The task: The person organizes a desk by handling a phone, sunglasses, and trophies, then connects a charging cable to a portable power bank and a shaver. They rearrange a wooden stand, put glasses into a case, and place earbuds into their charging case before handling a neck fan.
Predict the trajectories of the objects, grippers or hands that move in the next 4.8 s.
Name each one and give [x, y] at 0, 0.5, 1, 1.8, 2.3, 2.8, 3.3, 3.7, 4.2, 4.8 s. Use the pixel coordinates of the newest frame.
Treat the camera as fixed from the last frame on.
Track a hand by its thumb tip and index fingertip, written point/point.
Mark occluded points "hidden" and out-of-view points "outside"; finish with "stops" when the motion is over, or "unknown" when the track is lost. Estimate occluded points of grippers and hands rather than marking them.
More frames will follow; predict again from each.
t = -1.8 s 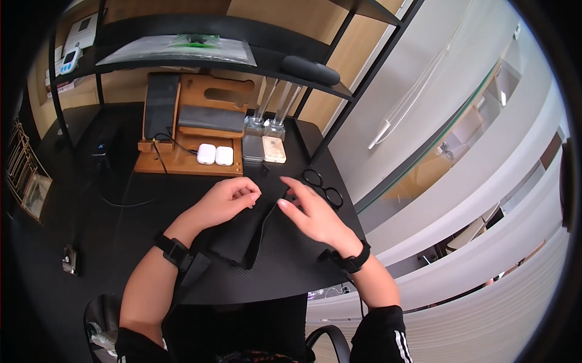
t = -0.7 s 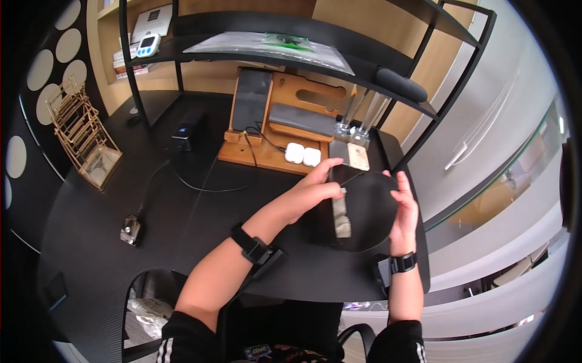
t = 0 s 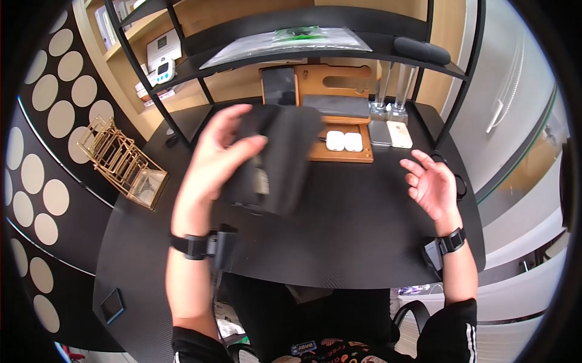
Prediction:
black folding glasses case: [268, 159] [163, 205] [166, 215] stops
white magnetic power bank: [399, 134] [399, 134] [399, 134] [399, 134] [397, 127] [405, 140] [426, 144] [447, 222] [450, 241] [449, 224]
left hand: [264, 143]/[253, 111] [158, 194]/[152, 174] [248, 180]/[244, 147] [344, 166]/[352, 166] [348, 170]/[356, 170] stops
right hand: [431, 162]/[414, 151] [422, 160]/[407, 155] [415, 165]/[399, 163] [422, 136]/[421, 129] [396, 139]/[392, 128] [404, 146]/[410, 139] [445, 137]/[413, 137] [446, 226]/[440, 214] [450, 246]/[451, 232] [381, 134]/[389, 118]

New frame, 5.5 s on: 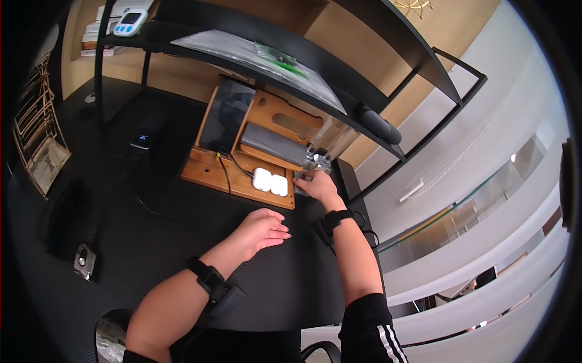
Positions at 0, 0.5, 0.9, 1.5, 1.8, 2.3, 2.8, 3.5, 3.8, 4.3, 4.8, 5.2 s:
metal tin base with foam insert: [301, 183] [310, 183] [298, 202] [282, 218] [283, 217] [284, 217] [288, 211] [296, 213] [294, 215] [279, 211] [275, 212] [279, 208]
metal tin lid: [301, 181] [310, 182] [303, 201] [285, 218] [285, 218] [285, 217] [289, 211] [294, 212] [306, 210] [324, 210] [331, 207] [331, 207]
left hand: [280, 219]/[282, 219] [278, 217]/[281, 218] [274, 194]/[285, 207] [287, 205]/[289, 214] [285, 205]/[291, 211] [282, 205]/[293, 211] [286, 204]/[291, 201] [301, 221]/[295, 202] [297, 215]/[295, 203] [264, 192]/[291, 204] [260, 190]/[287, 202] [265, 195]/[290, 203]
right hand: [297, 181]/[305, 177] [301, 177]/[310, 174] [304, 206]/[299, 186] [286, 233]/[288, 198] [288, 231]/[288, 196] [290, 230]/[288, 198] [293, 231]/[297, 193] [302, 237]/[302, 201] [316, 225]/[313, 193] [332, 206]/[323, 204] [359, 204]/[365, 196] [287, 242]/[284, 227]

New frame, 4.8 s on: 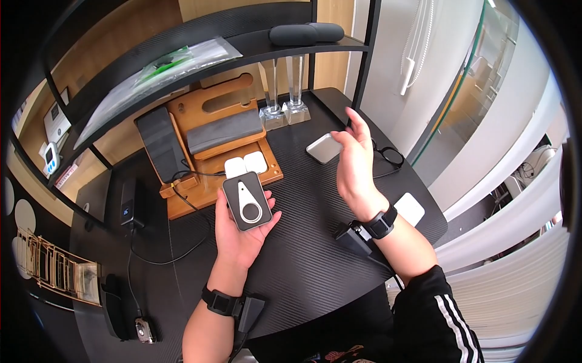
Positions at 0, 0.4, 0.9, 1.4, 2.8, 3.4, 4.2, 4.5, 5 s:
metal tin base with foam insert: [247, 201] [245, 196] [246, 204] [252, 228] [257, 221] [350, 236] [363, 225] stops
teardrop-shaped key tracker: [248, 203] [253, 196] [274, 206] hidden [115, 272] stops
white earbud charging case: [256, 162] [256, 162] [256, 162] [256, 162] [256, 162] [256, 162] [252, 163] [259, 167] [282, 200]
left hand: [219, 191]/[255, 182] [227, 192]/[259, 181] [235, 193]/[266, 193] [239, 191]/[267, 193] [243, 193]/[275, 199] [258, 201]/[277, 204] [240, 198]/[247, 198] [240, 196]/[248, 195] [263, 198]/[274, 196]
right hand: [337, 133]/[342, 118] [272, 227]/[262, 212] [263, 225]/[276, 220] [184, 223]/[197, 224] [254, 195]/[256, 175] [349, 223]/[341, 220] [257, 174]/[257, 161] [263, 179]/[270, 164] [284, 221]/[278, 183]

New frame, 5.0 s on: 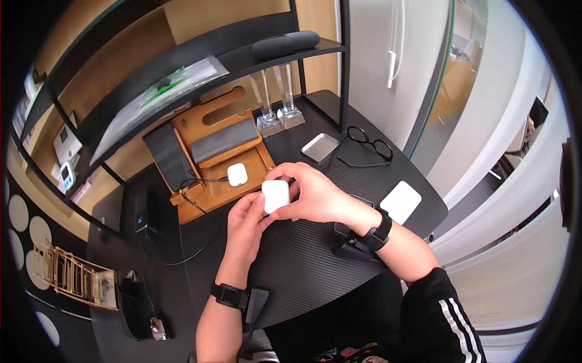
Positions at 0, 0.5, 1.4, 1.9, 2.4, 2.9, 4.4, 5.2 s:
white earbud charging case: [276, 196] [283, 199] [287, 208] [274, 202] [277, 205] [277, 204] [274, 210] [276, 210]
white wireless earbud: hidden hidden [289, 200] [282, 200] [276, 200] [274, 200] [270, 203] [280, 199]
left hand: [259, 196]/[270, 193] [273, 202]/[274, 192] [289, 217]/[278, 191] [278, 212]/[264, 189] [278, 215]/[265, 192] stops
right hand: [279, 214]/[271, 181] [280, 200]/[275, 187] [280, 192]/[281, 187] [283, 193]/[295, 188] [281, 195]/[286, 192] [283, 188]/[280, 181] [276, 202]/[280, 198] [287, 189]/[286, 188]

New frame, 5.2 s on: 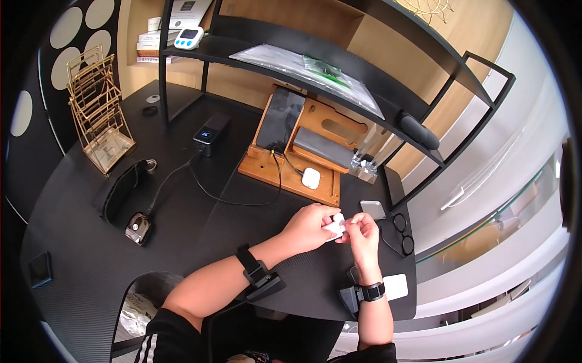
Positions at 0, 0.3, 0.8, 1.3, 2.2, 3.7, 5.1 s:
white earbud charging case: [334, 228] [330, 230] [328, 232] [271, 231] [192, 231] [357, 232] [371, 243]
white wireless earbud: [342, 223] [339, 228] [352, 229] [318, 191] [181, 141] [222, 167] [222, 167]
white wireless earbud: hidden hidden hidden [289, 198] [179, 175] stops
left hand: [332, 235]/[337, 211] [331, 234]/[334, 213] [328, 236]/[333, 213] [266, 236]/[276, 211] [179, 231]/[199, 201] [319, 232]/[323, 223] [305, 197]/[308, 200]
right hand: [349, 221]/[350, 220] [341, 220]/[337, 219] [338, 226]/[337, 223] [296, 183]/[292, 178] [181, 148]/[177, 146] [366, 225]/[358, 222] [332, 162]/[341, 143]

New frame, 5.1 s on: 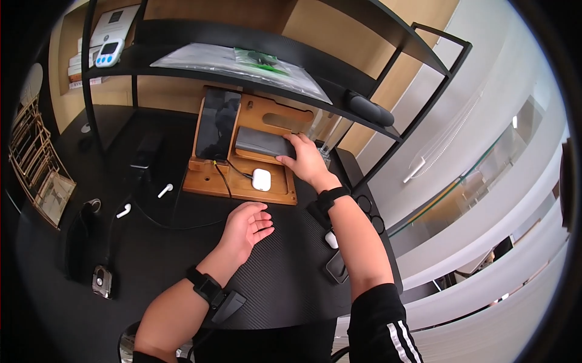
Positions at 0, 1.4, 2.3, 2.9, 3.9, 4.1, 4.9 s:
gray folding sunglasses case: [266, 143] [278, 205] [286, 211] [289, 209] [290, 202] [291, 201] [304, 198]
black sunglasses: hidden hidden hidden [290, 211] [286, 206] [287, 203] [365, 180]
left hand: [259, 205]/[263, 207] [278, 212]/[287, 211] [281, 216]/[290, 216] [274, 213]/[287, 212] [274, 211]/[280, 201] [273, 210]/[281, 200] [272, 203]/[286, 194]
right hand: [281, 158]/[287, 136] [293, 235]/[300, 202] [300, 245]/[303, 209] [313, 226]/[306, 205] [309, 231]/[311, 223] [312, 222]/[315, 218] [389, 192]/[383, 194]

